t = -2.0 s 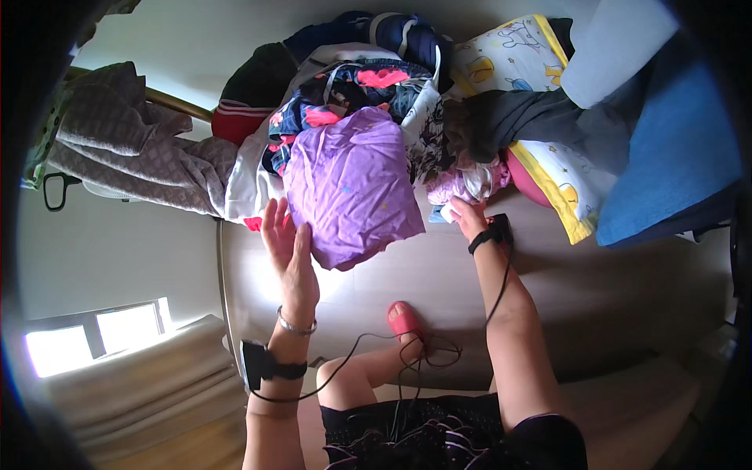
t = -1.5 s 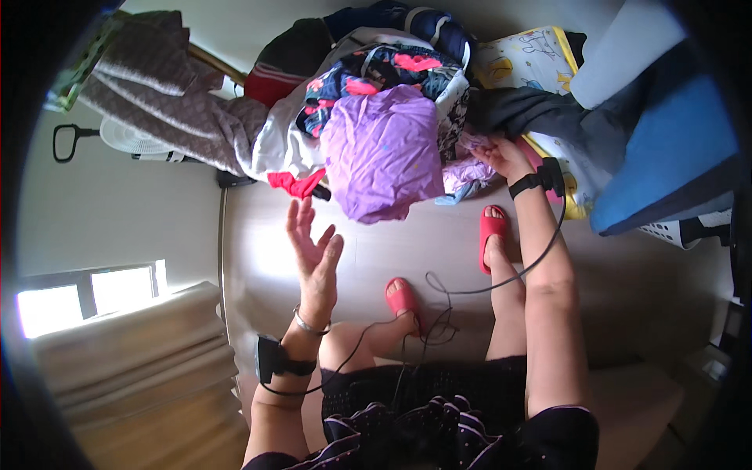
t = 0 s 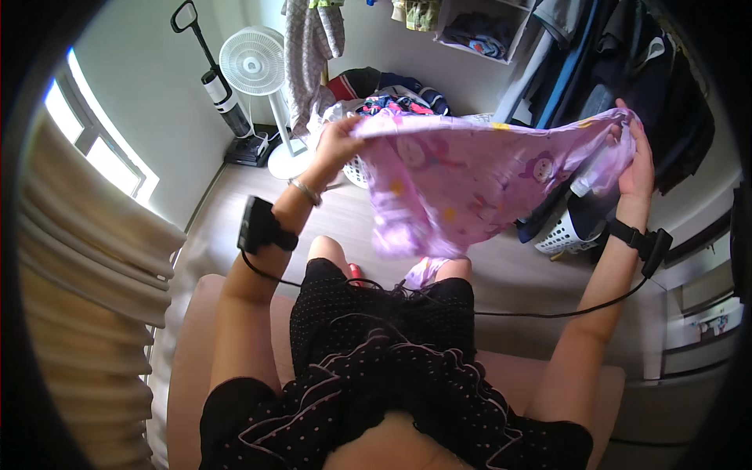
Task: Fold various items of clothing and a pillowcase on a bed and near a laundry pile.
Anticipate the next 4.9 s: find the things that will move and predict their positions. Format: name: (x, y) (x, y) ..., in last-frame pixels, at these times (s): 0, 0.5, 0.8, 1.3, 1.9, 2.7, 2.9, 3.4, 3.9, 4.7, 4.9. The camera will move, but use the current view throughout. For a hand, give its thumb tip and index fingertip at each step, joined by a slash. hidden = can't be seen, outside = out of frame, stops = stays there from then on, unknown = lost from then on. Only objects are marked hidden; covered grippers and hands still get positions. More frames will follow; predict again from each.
pink cartoon-print shirt: (470, 174) (447, 148) (524, 181) (525, 155) (439, 193) (389, 142) (377, 151) (389, 184) (378, 227) (373, 249) (368, 250)
left hand: (375, 139)/(374, 131) (335, 51)/(341, 40) (430, 209)/(450, 195) (437, 113)/(431, 90) (416, 63)/(428, 72) (421, 45)/(434, 54) (375, 46)/(385, 51) (404, 108)/(410, 107) (407, 168)/(407, 167) (413, 191)/(419, 198) (412, 195)/(414, 199)
right hand: (635, 121)/(623, 107) (621, 113)/(611, 103) (600, 166)/(632, 152) (554, 156)/(582, 126) (552, 136)/(510, 114) (420, 167)/(420, 157) (461, 157)/(455, 153) (435, 154)/(430, 146) (431, 171)/(427, 173) (427, 169)/(421, 168) (427, 191)/(418, 181)

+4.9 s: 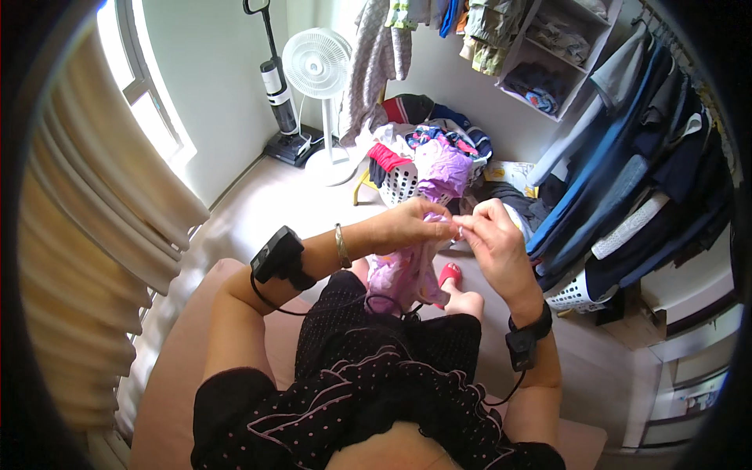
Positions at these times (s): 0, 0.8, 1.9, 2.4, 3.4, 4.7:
pink cartoon-print shirt: (405, 273) (405, 284) (405, 293) (460, 266) (688, 350) hidden
left hand: (457, 231)/(456, 234) (456, 235)/(455, 228) (449, 258)/(454, 259) (478, 250)/(475, 255) (696, 340)/(691, 343) unknown
right hand: (471, 230)/(465, 220) (470, 239)/(463, 241) (468, 274)/(463, 281) (494, 252)/(486, 251) (702, 353)/(700, 354) unknown

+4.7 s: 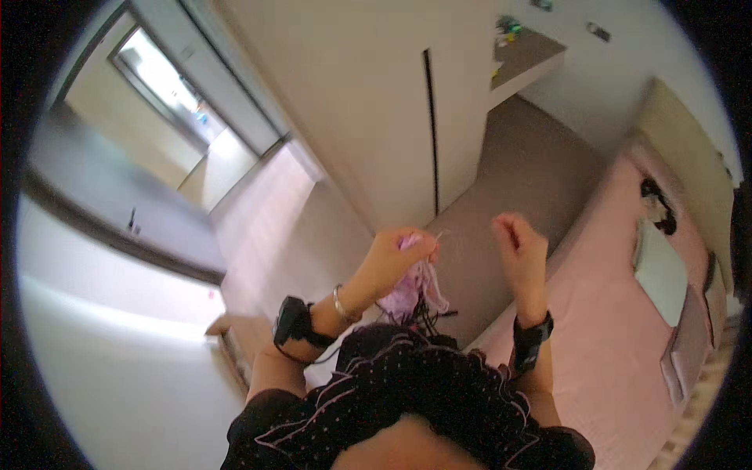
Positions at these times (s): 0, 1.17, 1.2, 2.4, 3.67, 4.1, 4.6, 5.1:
pink cartoon-print shirt: (414, 286) (543, 83) (542, 80) (518, 67) (534, 69) (534, 67) (529, 65) (526, 61)
red-handled scissors: hidden (481, 4) (481, 4) (423, 36) (523, 51) (523, 58) (526, 46) (534, 47)
left hand: (432, 248)/(431, 251) (541, 71)/(541, 76) (540, 69)/(540, 74) (518, 66)/(519, 71) (522, 61)/(522, 65) (524, 61)/(527, 65) (517, 58)/(519, 62) (517, 55)/(518, 58)
right hand: (504, 224)/(505, 219) (555, 76)/(554, 76) (554, 74)/(553, 73) (418, 41)/(420, 41) (518, 59)/(514, 64) (518, 68)/(515, 73) (526, 60)/(521, 65) (537, 64)/(527, 64)

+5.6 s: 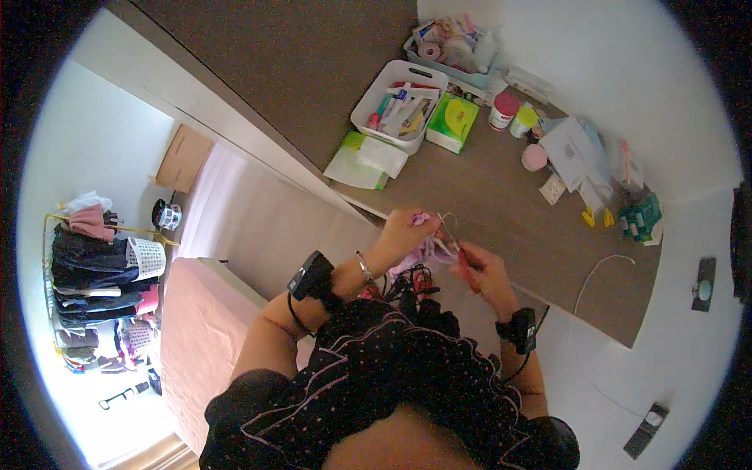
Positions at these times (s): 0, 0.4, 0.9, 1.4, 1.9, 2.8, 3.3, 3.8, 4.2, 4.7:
pink cartoon-print shirt: (428, 248) (436, 243) (438, 243) (422, 244) (387, 236) (384, 242) (382, 252) (323, 256) (219, 260) (157, 236)
red-handled scissors: (461, 256) (468, 249) (470, 244) (490, 204) (486, 79) (469, 57) (469, 57) (469, 57) hidden hidden
left hand: (439, 222)/(437, 231) (450, 219)/(446, 227) (452, 214)/(449, 219) (429, 214)/(429, 221) (380, 227)/(383, 230) (368, 230)/(373, 236) (367, 242)/(371, 248) (309, 244)/(315, 248) (209, 232)/(217, 233) (146, 226)/(151, 225)
right hand: (454, 270)/(458, 249) (463, 261)/(465, 244) (467, 253)/(467, 236) (492, 205)/(493, 210) (492, 74)/(488, 73) (499, 104)/(497, 99) (464, 241)/(466, 227) (454, 208)/(454, 212) (265, 206)/(268, 215) (176, 196)/(179, 197)

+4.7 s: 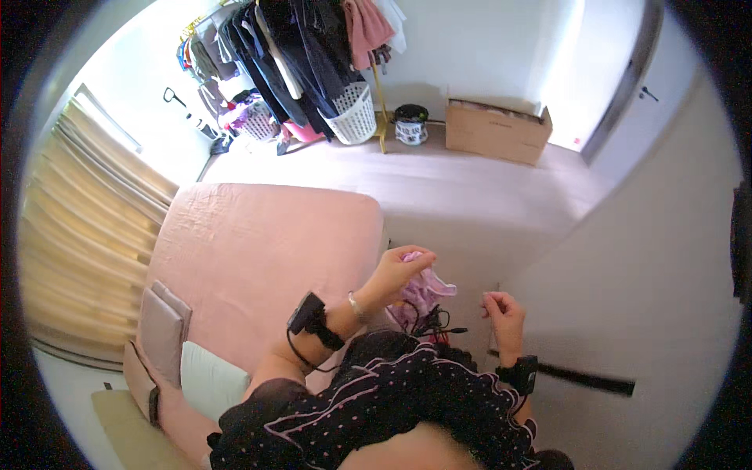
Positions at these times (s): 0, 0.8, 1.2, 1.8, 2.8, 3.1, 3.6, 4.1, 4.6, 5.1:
pink cartoon-print shirt: (419, 294) (380, 88) (367, 61) (352, 60) (240, 87) (220, 97) (203, 100) (202, 98) (220, 119) (229, 125)
left hand: (429, 256)/(431, 257) (370, 77)/(372, 80) (351, 58)/(351, 62) (338, 58)/(338, 62) (204, 99)/(202, 101) (193, 111)/(193, 114) (179, 106)/(179, 108) (181, 105)/(181, 107) (203, 120)/(204, 121) (212, 120)/(212, 120)
right hand: (489, 297)/(486, 299) (440, 92)/(445, 96) (417, 73)/(419, 75) (402, 80)/(403, 82) (245, 64)/(245, 66) (230, 81)/(232, 83) (215, 75)/(217, 78) (213, 77)/(215, 79) (239, 111)/(237, 112) (251, 118)/(254, 119)

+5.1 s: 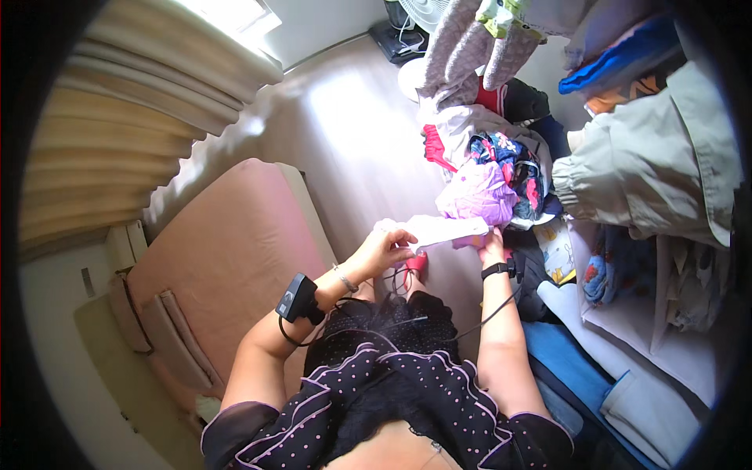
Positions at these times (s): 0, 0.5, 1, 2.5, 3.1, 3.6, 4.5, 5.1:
pink cartoon-print shirt: (437, 231) (432, 229) (391, 290) (434, 282) (446, 269) (423, 217) (429, 203) (438, 206)
lilac garment: (478, 194) (472, 197) (395, 247) (419, 251) (464, 229) (429, 184) (440, 217) (446, 225)
navy and pink floral garment: (508, 167) (508, 167) (508, 167) (508, 167) (508, 167) (508, 167) (551, 253) (537, 297)
left hand: (411, 254)/(413, 239) (393, 243)/(394, 237) (377, 234)/(385, 212) (410, 287)/(413, 264) (435, 266)/(441, 229) (431, 256)/(425, 217) (421, 232)/(419, 209) (429, 234)/(429, 213)
right hand: (482, 225)/(485, 216) (479, 226)/(479, 218) (402, 289)/(399, 266) (449, 276)/(446, 258) (456, 275)/(487, 253) (433, 235)/(450, 206) (550, 283)/(549, 278) (529, 318)/(529, 320)

